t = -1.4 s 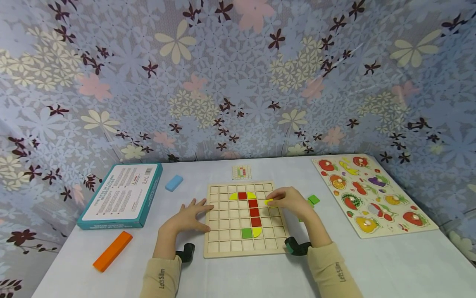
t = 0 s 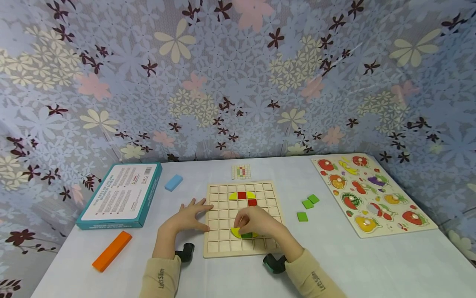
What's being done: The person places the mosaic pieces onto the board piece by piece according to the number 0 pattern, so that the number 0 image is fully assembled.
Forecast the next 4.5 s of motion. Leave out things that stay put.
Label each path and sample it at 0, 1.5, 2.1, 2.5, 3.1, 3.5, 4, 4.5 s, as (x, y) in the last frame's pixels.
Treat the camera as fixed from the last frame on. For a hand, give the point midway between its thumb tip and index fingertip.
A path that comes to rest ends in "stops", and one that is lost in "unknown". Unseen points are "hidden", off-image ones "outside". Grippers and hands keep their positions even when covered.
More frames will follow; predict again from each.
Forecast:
green square mosaic tile: (302, 217) (302, 217) (302, 217) (302, 217) (302, 217) (301, 217) (297, 210) (295, 206)
right hand: (244, 229) (248, 221) (267, 208) (282, 204) (298, 209) (303, 216) (300, 210) (297, 203)

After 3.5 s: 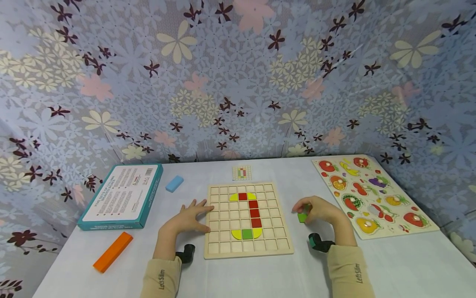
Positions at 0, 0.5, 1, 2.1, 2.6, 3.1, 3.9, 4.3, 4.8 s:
green square mosaic tile: (302, 218) (298, 211) (296, 206) (267, 198) (244, 201) (234, 203) stops
right hand: (303, 217) (300, 211) (298, 204) (273, 195) (250, 197) (241, 199) (242, 202) (243, 199) (252, 196)

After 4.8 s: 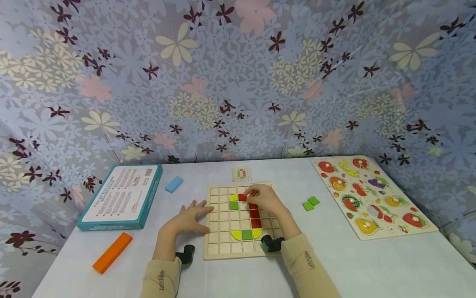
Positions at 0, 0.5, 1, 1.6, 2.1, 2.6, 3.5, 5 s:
green square mosaic tile: (308, 206) (308, 206) (308, 206) (308, 206) (308, 206) (305, 204) (299, 193) (260, 195)
right hand: (251, 196) (267, 195) (279, 194) (299, 195) (311, 204) (309, 205) (305, 192) (267, 192)

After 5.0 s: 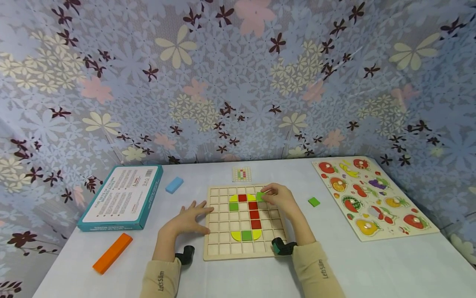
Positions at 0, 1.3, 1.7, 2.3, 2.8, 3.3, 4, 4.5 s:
green square mosaic tile: (260, 196) (234, 215) stops
right hand: (267, 193) (242, 210) (242, 210) (247, 205) (264, 199) (278, 196) (304, 193) (311, 198)

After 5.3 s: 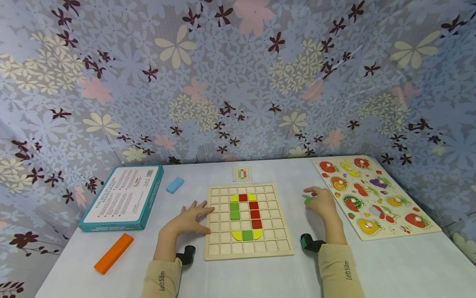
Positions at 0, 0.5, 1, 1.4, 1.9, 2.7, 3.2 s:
green square mosaic tile: (309, 201) (292, 192) (270, 193) (264, 195) (253, 201) (238, 221) (235, 225)
right hand: (311, 198) (298, 191) (276, 191) (270, 192) (260, 197) (245, 217) (243, 219)

